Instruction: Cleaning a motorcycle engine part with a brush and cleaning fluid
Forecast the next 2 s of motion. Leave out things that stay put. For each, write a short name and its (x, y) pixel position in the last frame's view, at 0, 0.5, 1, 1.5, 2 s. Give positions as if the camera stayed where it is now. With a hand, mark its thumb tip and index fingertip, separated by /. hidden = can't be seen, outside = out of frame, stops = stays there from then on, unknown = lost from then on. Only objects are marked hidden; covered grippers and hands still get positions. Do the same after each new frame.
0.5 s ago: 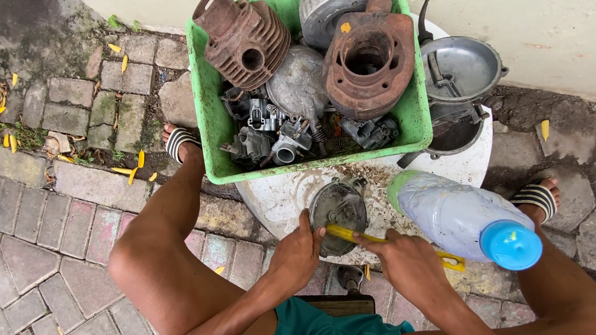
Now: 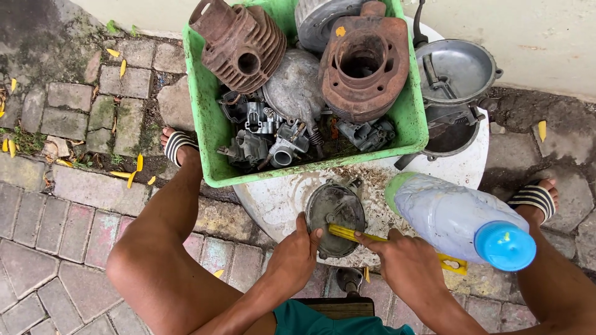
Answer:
right hand: (388, 256)/(360, 233) (384, 264)/(360, 252) (397, 253)/(370, 227) (392, 244)/(366, 216) (389, 257)/(364, 221)

